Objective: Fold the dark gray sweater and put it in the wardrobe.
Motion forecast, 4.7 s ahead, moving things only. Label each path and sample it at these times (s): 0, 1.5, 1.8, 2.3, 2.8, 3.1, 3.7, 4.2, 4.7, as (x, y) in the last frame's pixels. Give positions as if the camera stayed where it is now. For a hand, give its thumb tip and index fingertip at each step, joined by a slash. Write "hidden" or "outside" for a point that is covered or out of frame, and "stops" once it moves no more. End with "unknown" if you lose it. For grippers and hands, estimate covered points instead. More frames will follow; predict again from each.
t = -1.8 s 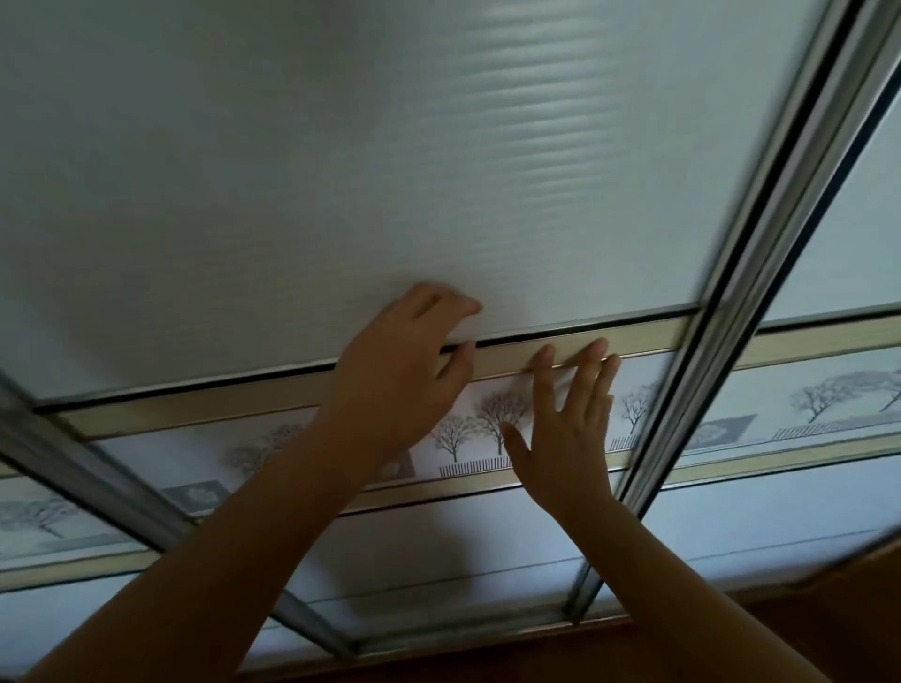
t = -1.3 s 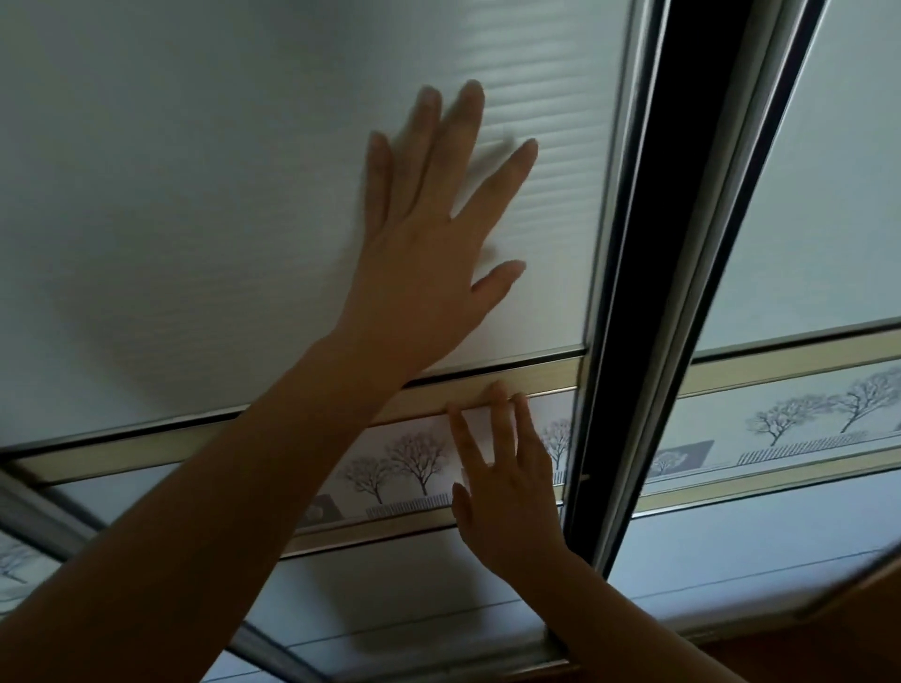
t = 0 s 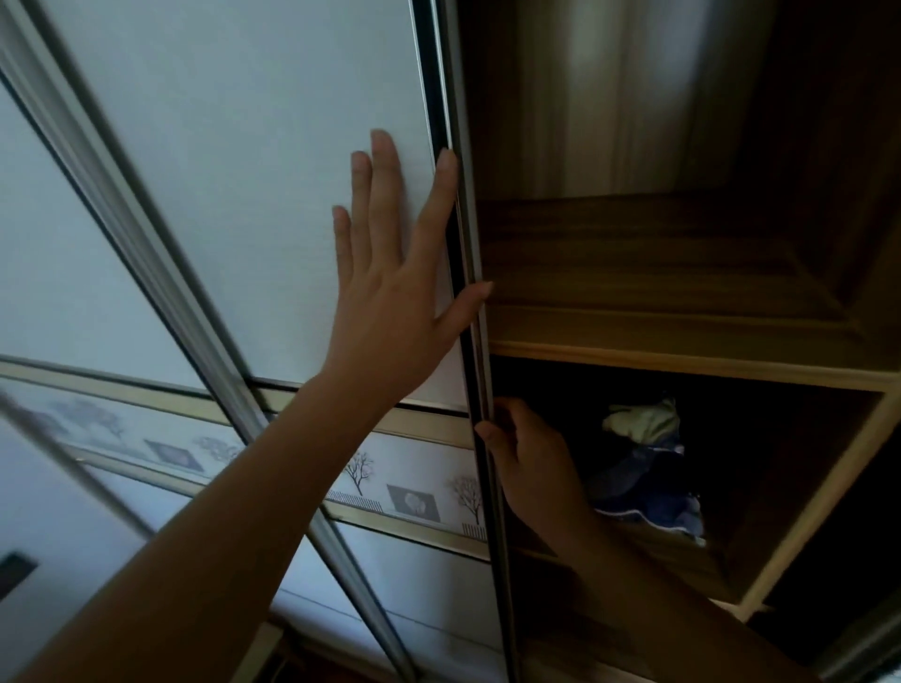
white sliding wardrobe door with tree-patterned band: (327, 303) (265, 298) (269, 334) (269, 334) (269, 334) hidden hidden hidden hidden
left hand: (487, 271)/(429, 162) (270, 269)/(203, 185) (236, 349)/(221, 302) outside outside unknown
right hand: (481, 421)/(488, 403) (308, 396)/(325, 385) (328, 432)/(349, 439) (265, 625)/(276, 596) outside outside unknown

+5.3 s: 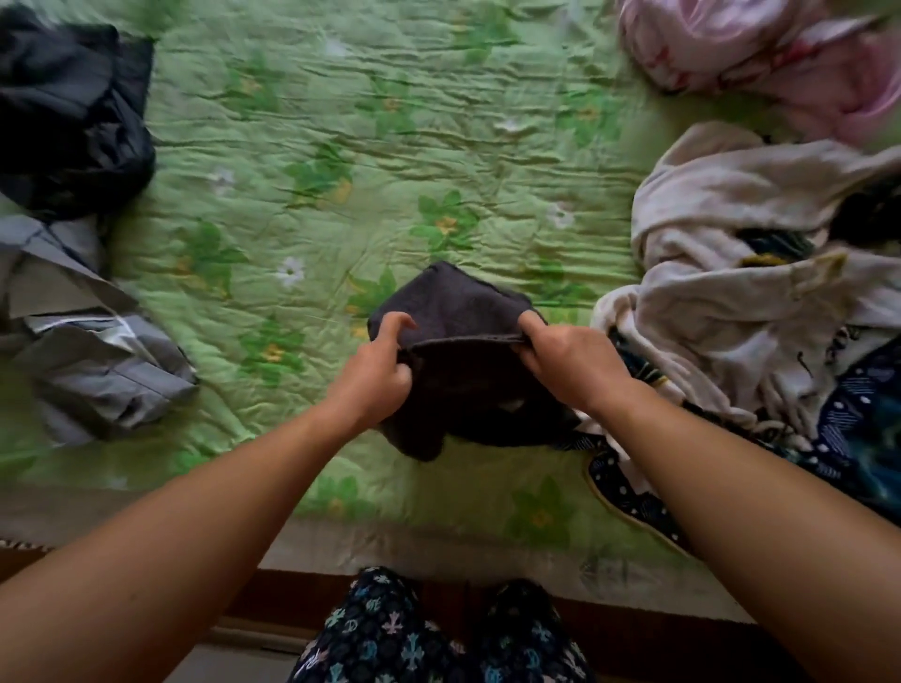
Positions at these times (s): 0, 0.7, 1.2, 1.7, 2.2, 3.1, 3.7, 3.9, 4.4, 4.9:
dark gray knit sweater: (462, 359) (378, 213) hidden outside (385, 32) hidden (435, 237) (439, 270) (450, 324) (447, 336)
left hand: (400, 369)/(410, 327) outside unknown
right hand: (517, 348)/(530, 330) outside unknown

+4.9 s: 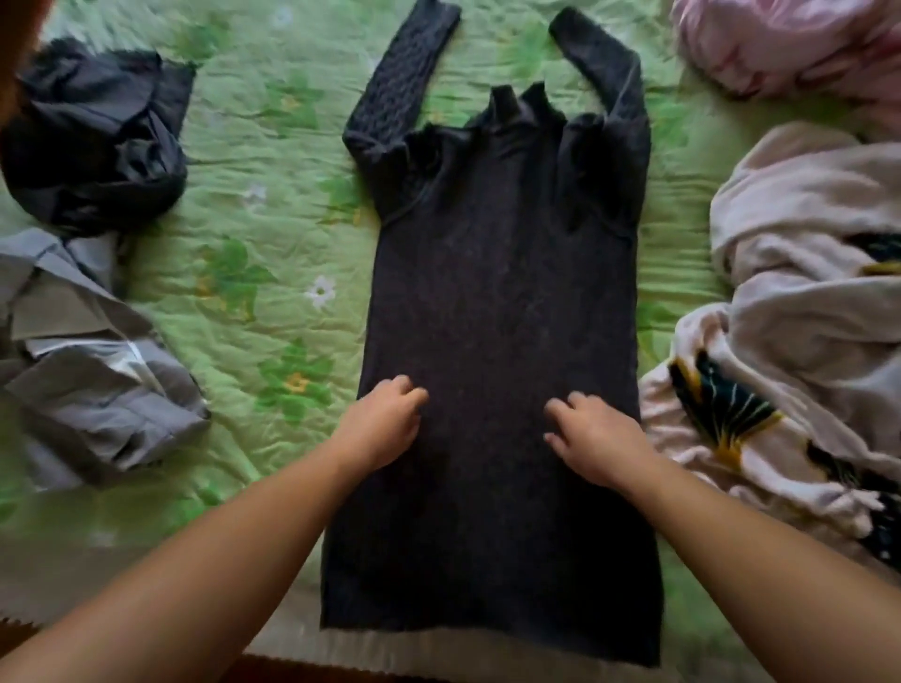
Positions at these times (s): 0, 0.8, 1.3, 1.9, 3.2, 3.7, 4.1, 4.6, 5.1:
dark gray knit sweater: (500, 359) (496, 309) (495, 319) (503, 337) (511, 330) (498, 312) (489, 312) (500, 331) (501, 344)
left hand: (416, 417)/(420, 405) (357, 173)/(365, 150) (399, 225)/(371, 240) (391, 311)/(392, 309) (416, 253)/(414, 232) (376, 241)/(365, 218) (386, 278)/(355, 249) (418, 438)/(421, 422) (401, 419)/(401, 398)
right hand: (542, 436)/(549, 414) (522, 350)/(525, 278) (521, 348)/(525, 276) (419, 309)/(430, 313) (471, 215)/(477, 193) (411, 136)/(427, 137) (408, 179)/(416, 196) (439, 436)/(447, 432) (461, 406)/(471, 398)

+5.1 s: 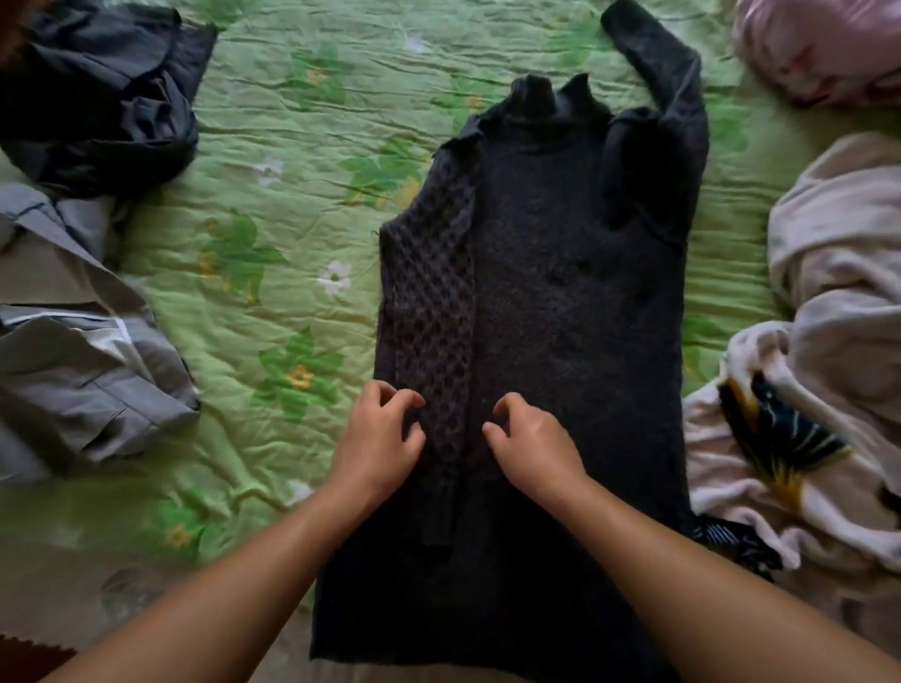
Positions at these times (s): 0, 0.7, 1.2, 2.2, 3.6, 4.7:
dark gray knit sweater: (535, 352) (544, 326) (548, 315) (531, 411) (530, 357) (524, 352)
left hand: (417, 428)/(418, 404) (623, 162)/(627, 135) (650, 163)/(670, 144) (558, 437)/(575, 428) (556, 108)/(571, 87) (446, 216)/(438, 173)
right hand: (486, 418)/(496, 410) (697, 152)/(691, 169) (709, 147)/(696, 167) (627, 433)/(598, 425) (607, 184)/(620, 160) (643, 186)/(685, 157)

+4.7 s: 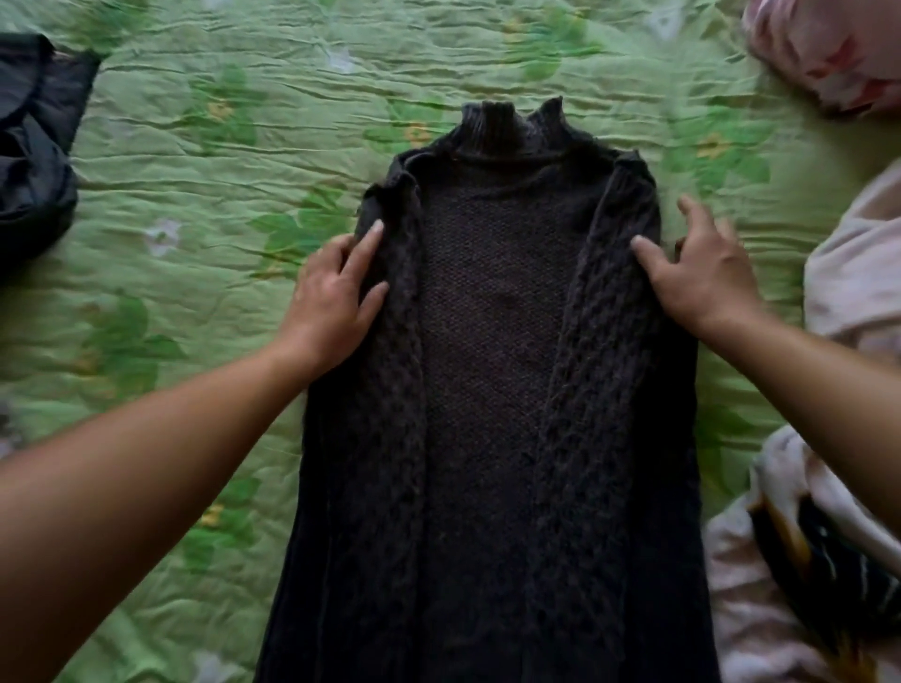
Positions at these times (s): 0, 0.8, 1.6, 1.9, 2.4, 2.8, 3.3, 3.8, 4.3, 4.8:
dark gray knit sweater: (496, 451) (489, 454) (489, 454) (489, 460) (488, 482) (493, 470) (494, 450) (497, 420) (511, 313) (514, 302)
left hand: (385, 287)/(373, 230) outside/(381, 679) outside outside outside (240, 664)/outside outside/(376, 668) (313, 679)/(327, 637) (433, 348)/(425, 273) (401, 425)/(428, 384)
right hand: (637, 238)/(690, 194) outside outside outside outside outside outside outside/(623, 668) (569, 358)/(589, 310) (597, 428)/(576, 405)

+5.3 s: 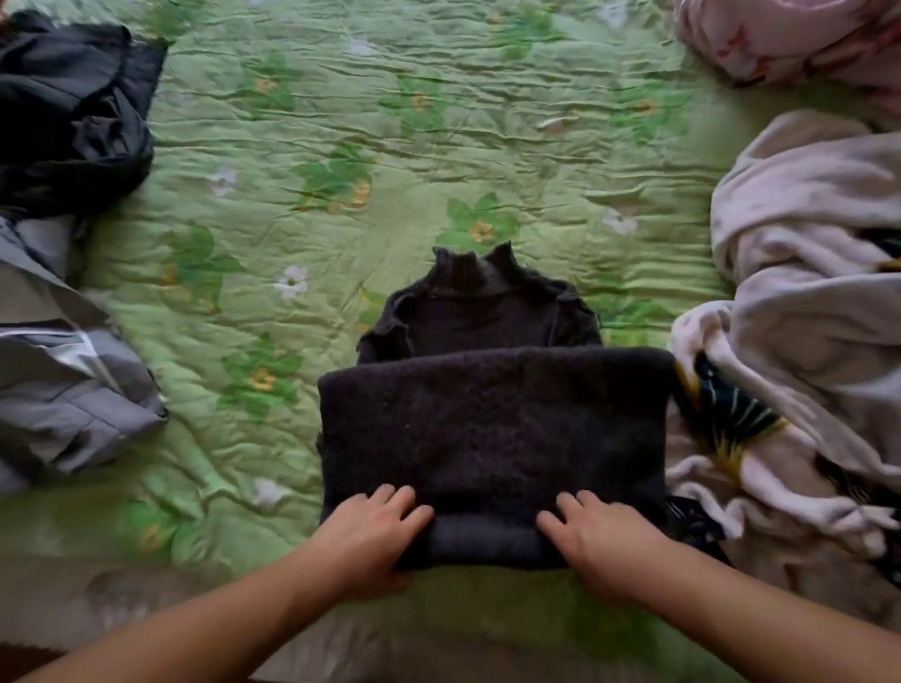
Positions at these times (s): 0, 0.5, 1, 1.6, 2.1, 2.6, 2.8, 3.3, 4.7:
dark gray knit sweater: (490, 430) (489, 436) (488, 403) (480, 369) (480, 364) (473, 368) (473, 368) (454, 383) (573, 367)
left hand: (405, 591)/(420, 521) (409, 407)/(403, 381) (380, 338)/(378, 319) (416, 287)/(400, 240) (377, 272)/(352, 238) (429, 358)/(409, 301) (382, 410)/(325, 367) (380, 465)/(342, 431) (545, 466)/(515, 428)
right hand: (571, 558)/(545, 515) (578, 398)/(573, 382) (586, 326)/(583, 314) (557, 263)/(564, 229) (581, 244)/(607, 220) (496, 342)/(512, 288) (441, 324)/(416, 291) (368, 319)/(359, 316) (520, 302)/(529, 235)

